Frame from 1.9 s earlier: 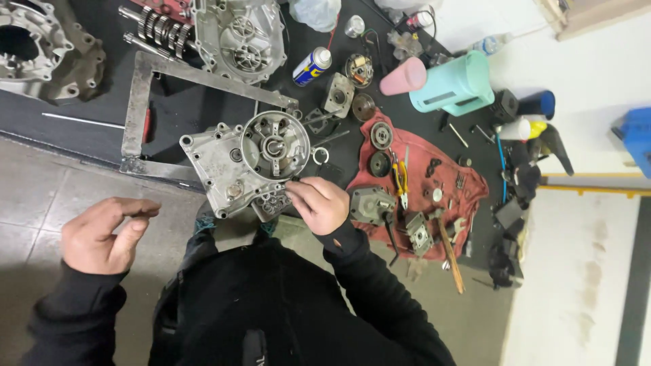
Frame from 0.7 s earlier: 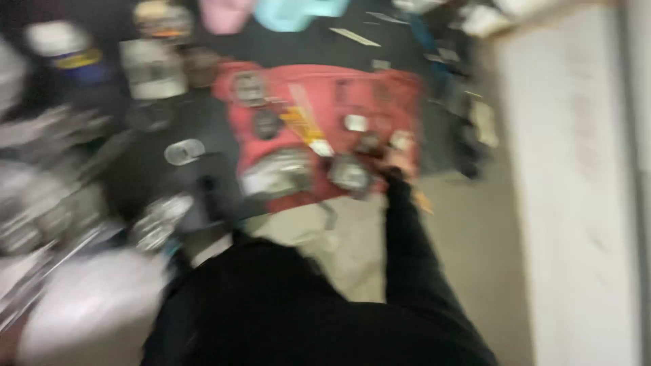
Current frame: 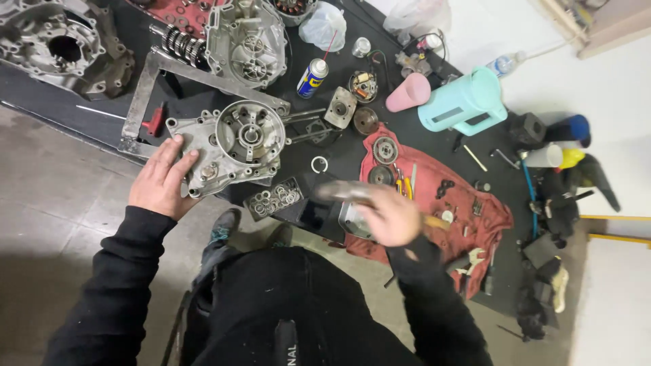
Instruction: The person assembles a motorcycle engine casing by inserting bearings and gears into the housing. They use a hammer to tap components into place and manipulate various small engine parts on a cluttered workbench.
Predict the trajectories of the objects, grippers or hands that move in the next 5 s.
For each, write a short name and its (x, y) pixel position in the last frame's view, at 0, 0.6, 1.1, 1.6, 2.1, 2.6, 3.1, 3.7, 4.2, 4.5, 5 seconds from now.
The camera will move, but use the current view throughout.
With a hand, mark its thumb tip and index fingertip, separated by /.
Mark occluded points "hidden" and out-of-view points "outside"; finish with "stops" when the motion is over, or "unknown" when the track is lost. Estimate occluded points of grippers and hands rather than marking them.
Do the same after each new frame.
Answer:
ball-peen hammer with wooden handle: (381, 203) (320, 187) (323, 187) (319, 186) (320, 189) (317, 188) (222, 217) (199, 221) (197, 222) (212, 221) (221, 222)
left hand: (197, 194)/(193, 150) (201, 199)/(202, 152) (202, 197)/(202, 151) (203, 199)/(203, 153) (202, 199)/(204, 152) (206, 196)/(204, 153) (210, 195)/(205, 152) stops
right hand: (358, 205)/(360, 188) (311, 185)/(308, 162) (310, 185)/(308, 165) (308, 185)/(305, 163) (308, 186)/(306, 165) (309, 185)/(306, 164) (255, 210)/(247, 187) (234, 206)/(222, 184) stops

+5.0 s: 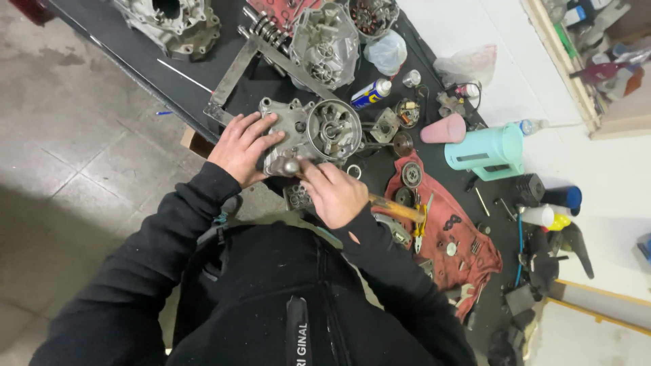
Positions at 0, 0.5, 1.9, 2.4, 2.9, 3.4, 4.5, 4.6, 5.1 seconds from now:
ball-peen hammer with wooden handle: (344, 189) (344, 183) (399, 210) (372, 211) (371, 219) (372, 215) (299, 126) stops
small dark metal pin: hidden hidden (208, 140) (218, 124) (227, 91) (249, 90) hidden hidden hidden
left hand: (271, 169)/(281, 128) (273, 168)/(281, 128) (202, 151)/(200, 135) (218, 126)/(224, 113) (216, 85)/(231, 90) (250, 95)/(252, 84) (254, 100)/(253, 89) stops
right hand: (301, 182)/(301, 156) (309, 173)/(313, 154) (389, 215)/(393, 203) (365, 217)/(369, 204) (366, 224)/(371, 213) (368, 218)/(373, 208) (287, 118)/(282, 88) (288, 120)/(282, 92) (289, 126)/(284, 95)

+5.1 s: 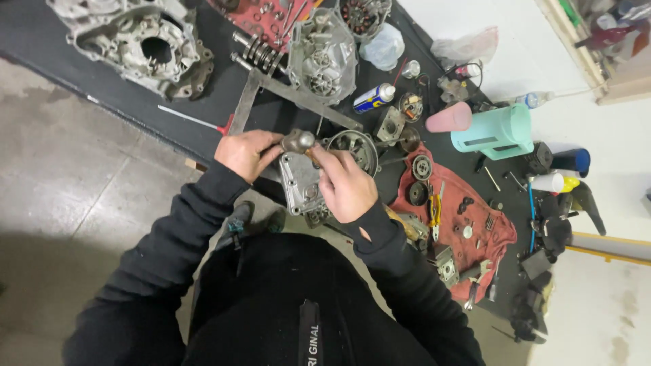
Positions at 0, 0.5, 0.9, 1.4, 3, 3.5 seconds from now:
ball-peen hammer with wooden handle: (339, 178) (340, 182) (339, 182) (328, 184) (316, 184) (327, 174)
aluminium engine casing with round housing: (323, 171) (323, 171) (324, 170) (324, 169) (329, 162) (328, 158)
left hand: (283, 152)/(282, 141) (270, 142)/(273, 125) (255, 120)/(274, 125) (254, 117)/(275, 127) (249, 113)/(275, 128) (247, 108)/(273, 121)
right hand: (325, 175)/(318, 149) (326, 176)/(320, 149) (324, 176)/(320, 151) (319, 184)/(315, 153) (311, 182)/(304, 150) (309, 176)/(306, 146)

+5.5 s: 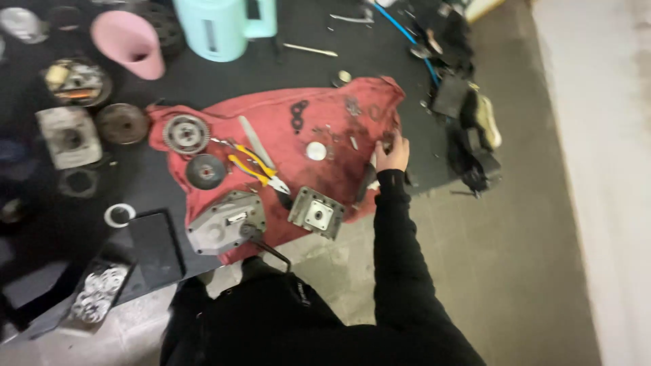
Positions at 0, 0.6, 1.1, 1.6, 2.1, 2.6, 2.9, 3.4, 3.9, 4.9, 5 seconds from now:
yellow-handled pliers: (259, 170) (259, 170) (297, 114) (296, 120) stops
handful of small screws: (224, 143) (224, 143) (224, 143) (224, 143) (224, 143) (204, 244) (193, 249) (199, 244) (224, 240) (209, 235) (214, 231)
right hand: (378, 140)/(386, 132) (272, 152)/(278, 139) (294, 132)/(298, 96) (260, 159)/(264, 153) (245, 185)/(248, 174) (230, 129)/(233, 120) (243, 135)/(243, 128) (248, 133)/(249, 126) (237, 186)/(236, 175) (240, 177)/(238, 166) (235, 191)/(231, 177)

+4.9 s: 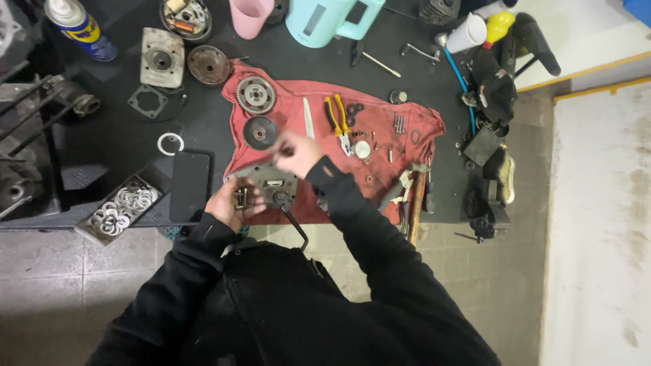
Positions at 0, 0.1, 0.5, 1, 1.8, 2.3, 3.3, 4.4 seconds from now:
handful of small screws: (241, 198) (247, 196) (242, 203) (238, 205) (135, 270) outside outside outside
left hand: (233, 176)/(251, 185) (236, 175)/(254, 183) (241, 181)/(248, 193) (234, 182)/(241, 193) (131, 242)/(154, 245) (16, 283)/(51, 283) outside/(11, 274) outside/(4, 226)
right hand: (277, 156)/(279, 146) (271, 168)/(272, 154) (297, 166)/(300, 159) (299, 160)/(306, 156) (239, 138)/(238, 124) outside outside outside

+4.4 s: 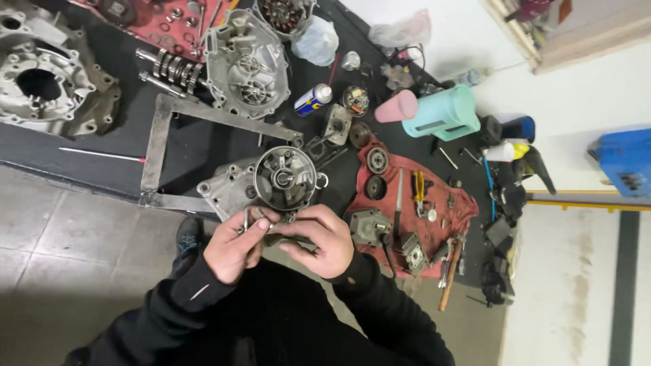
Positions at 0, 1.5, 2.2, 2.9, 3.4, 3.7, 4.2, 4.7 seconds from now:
handful of small screws: (245, 223) (249, 239) (248, 238) (247, 246) (256, 270) (224, 281) (219, 277) (220, 276)
left hand: (262, 224)/(274, 223) (258, 237)/(272, 247) (258, 237)/(271, 247) (243, 219)/(278, 225) (256, 238)/(282, 237) (224, 256)/(243, 256) (218, 254)/(234, 258) (217, 251)/(232, 255)
right hand: (281, 247)/(282, 230) (297, 192)/(303, 187) (302, 189)/(307, 181) (284, 240)/(283, 228) (296, 231)/(300, 220) (287, 210)/(292, 205) (283, 213)/(287, 206) (291, 210)/(292, 202)

